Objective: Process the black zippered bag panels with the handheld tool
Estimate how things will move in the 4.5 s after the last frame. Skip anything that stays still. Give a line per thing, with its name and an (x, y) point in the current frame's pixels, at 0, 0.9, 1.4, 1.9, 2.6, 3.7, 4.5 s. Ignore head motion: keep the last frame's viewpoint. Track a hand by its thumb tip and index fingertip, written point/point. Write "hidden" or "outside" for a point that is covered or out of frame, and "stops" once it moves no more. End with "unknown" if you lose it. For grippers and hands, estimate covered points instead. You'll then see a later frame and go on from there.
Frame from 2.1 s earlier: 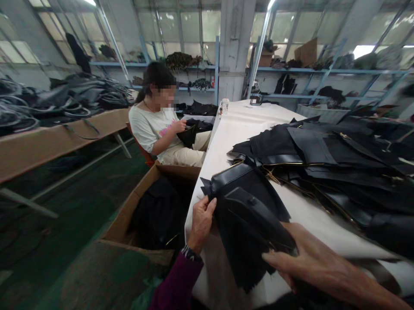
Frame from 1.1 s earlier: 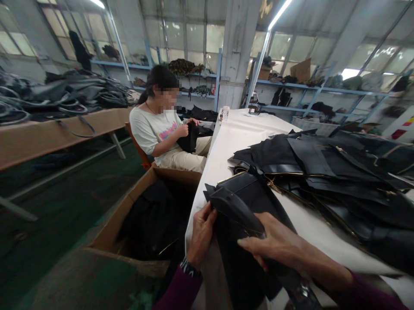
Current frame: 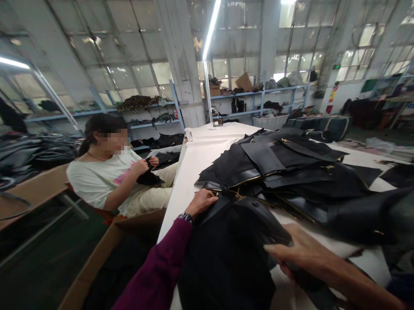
black handheld trimming tool: (272, 228) (275, 215) (270, 258) outside outside outside outside
black zippered bag panel: (223, 254) (176, 200) (207, 243) (202, 242) (205, 238) (211, 229) (218, 246)
left hand: (218, 199)/(215, 205) (151, 145)/(158, 154) (166, 213)/(169, 215) outside/(176, 296) (184, 250)/(172, 272) (170, 259)/(162, 267) (157, 224)/(154, 230)
right hand: (263, 244)/(276, 255) (272, 239)/(298, 263) unknown

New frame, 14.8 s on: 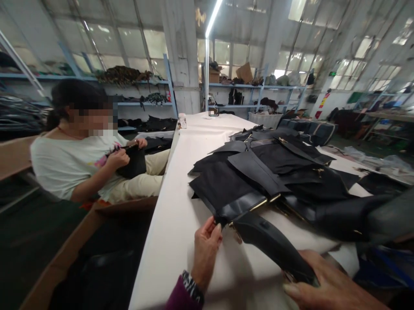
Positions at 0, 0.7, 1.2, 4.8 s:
black handheld trimming tool: (272, 244) (240, 228) (249, 245) hidden
black zippered bag panel with leather flap: (238, 183) (225, 190) (225, 195) hidden
left hand: (222, 222)/(222, 217) (221, 236)/(227, 227) (220, 236)/(228, 227) unknown
right hand: (285, 281)/(282, 267) (244, 259)/(251, 263) (258, 287)/(265, 285) unknown

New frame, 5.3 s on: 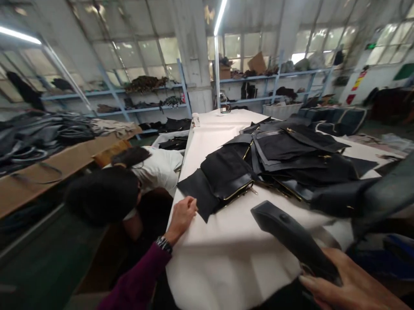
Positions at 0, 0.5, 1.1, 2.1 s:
black handheld trimming tool: (294, 239) (263, 229) (234, 219) (239, 217)
black zippered bag panel: (220, 177) (220, 176) (212, 179) (214, 181)
left hand: (198, 198)/(199, 204) (214, 192)/(212, 203) (212, 203)/(216, 215) (224, 225)/(233, 233)

